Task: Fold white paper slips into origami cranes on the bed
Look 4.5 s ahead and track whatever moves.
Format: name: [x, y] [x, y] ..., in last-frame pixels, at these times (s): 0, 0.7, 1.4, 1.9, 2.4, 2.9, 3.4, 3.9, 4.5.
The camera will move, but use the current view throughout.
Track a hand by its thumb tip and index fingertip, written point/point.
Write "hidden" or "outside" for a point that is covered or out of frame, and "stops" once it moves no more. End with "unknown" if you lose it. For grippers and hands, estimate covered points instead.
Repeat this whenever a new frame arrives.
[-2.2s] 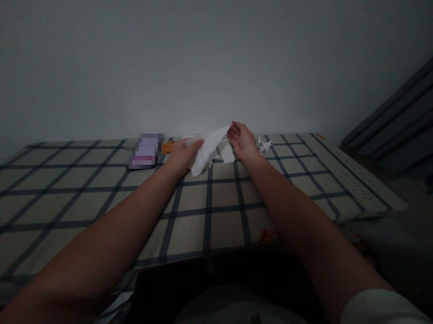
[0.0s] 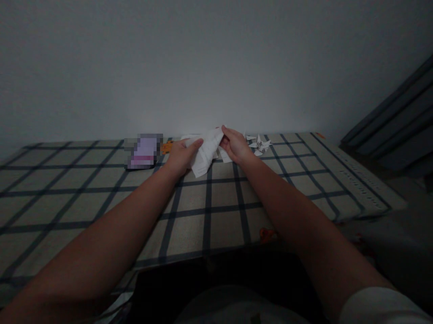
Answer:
white printed paper slip: [206, 150] [205, 150] [205, 150] [205, 151] [203, 147] [201, 145] [199, 142] [195, 138] [190, 135]
left hand: [203, 141]/[201, 146] [202, 139]/[199, 145] [203, 141]/[201, 143] [202, 142]/[201, 146] [200, 138]/[199, 141] [197, 138]/[197, 140] [194, 133]/[194, 135] [190, 129]/[193, 132] [181, 128]/[183, 130]
right hand: [219, 125]/[219, 130] [218, 124]/[218, 133] [212, 131]/[217, 137] [217, 127]/[218, 135] [210, 135]/[212, 141] [204, 143]/[208, 148] [202, 144]/[207, 149] [201, 150]/[206, 153] [204, 151]/[200, 146]

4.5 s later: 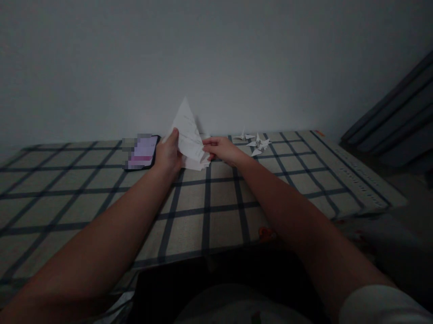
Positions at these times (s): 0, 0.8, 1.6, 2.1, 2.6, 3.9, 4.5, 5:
white printed paper slip: [188, 134] [203, 140] [210, 156] [212, 164] [209, 155] [200, 156] stops
left hand: [179, 127]/[181, 130] [195, 142]/[193, 145] [208, 152]/[205, 154] [210, 160]/[207, 163] [208, 150]/[205, 152] [195, 138]/[193, 140] [182, 131]/[182, 131] [190, 131]/[189, 137]
right hand: [203, 150]/[198, 146] [211, 135]/[211, 138] [209, 138]/[211, 140] [211, 131]/[215, 133] [206, 139]/[209, 143] [204, 148]/[207, 151] stops

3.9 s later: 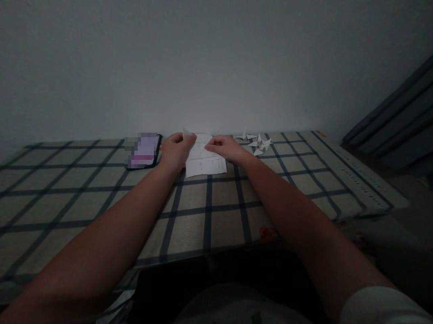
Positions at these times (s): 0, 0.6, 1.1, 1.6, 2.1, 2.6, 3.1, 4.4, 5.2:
white printed paper slip: [202, 156] [201, 156] [203, 155] [206, 161] [208, 161] [209, 162] [208, 161] [208, 160] [205, 157]
left hand: [196, 137]/[194, 140] [183, 130]/[184, 131] [191, 130]/[190, 137] [203, 138]/[199, 147] [202, 138]/[199, 144] [202, 138]/[200, 141] [200, 136]/[199, 135] [201, 136]/[197, 146] [202, 139]/[200, 144]

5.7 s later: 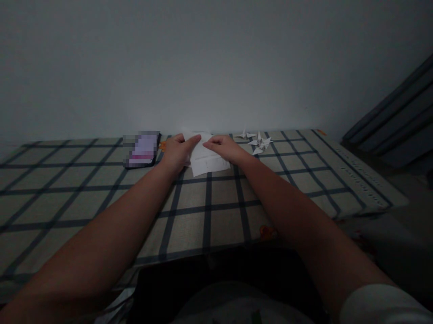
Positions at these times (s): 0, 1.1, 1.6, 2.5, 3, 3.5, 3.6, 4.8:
white printed paper slip: [205, 155] [203, 149] [202, 149] stops
left hand: [201, 137]/[198, 140] [202, 140]/[200, 138] [201, 137]/[196, 135] [197, 136]/[193, 135] [190, 130]/[187, 130] [175, 122]/[175, 123] [171, 122]/[172, 122] [178, 121]/[185, 125]

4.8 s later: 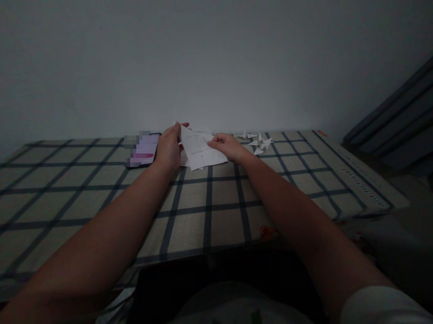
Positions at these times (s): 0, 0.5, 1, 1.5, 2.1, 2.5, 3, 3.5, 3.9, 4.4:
white printed paper slip: [200, 148] [196, 139] [200, 123] [204, 141] [202, 147] [202, 142] [202, 144] [201, 143] [200, 142] [202, 146]
left hand: [179, 122]/[186, 125] [190, 130]/[186, 126] [174, 121]/[182, 130] [193, 129]/[197, 134] [187, 132]/[193, 135] [200, 138]/[189, 122] [202, 136]/[200, 138] [199, 133]/[198, 137] [197, 132]/[197, 136] [204, 139]/[202, 141]
right hand: [208, 144]/[213, 147] [213, 138]/[208, 133] [215, 126]/[219, 134] [215, 124]/[222, 137] [221, 134]/[216, 133] [214, 134]/[214, 125] [213, 129]/[212, 130] [212, 130]/[212, 133] [215, 125]/[215, 132] [208, 135]/[209, 138]

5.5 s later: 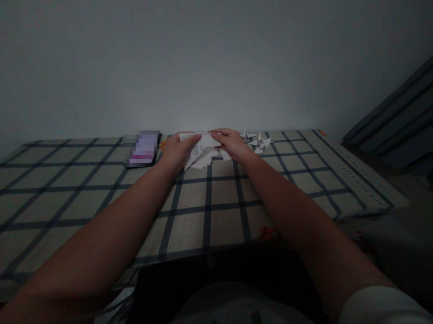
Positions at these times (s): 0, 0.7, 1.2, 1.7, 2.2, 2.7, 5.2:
left hand: [200, 137]/[198, 137] [193, 128]/[192, 133] [196, 132]/[193, 135] [200, 134]/[198, 136] [203, 139]/[202, 138] [203, 140]/[202, 140] unknown

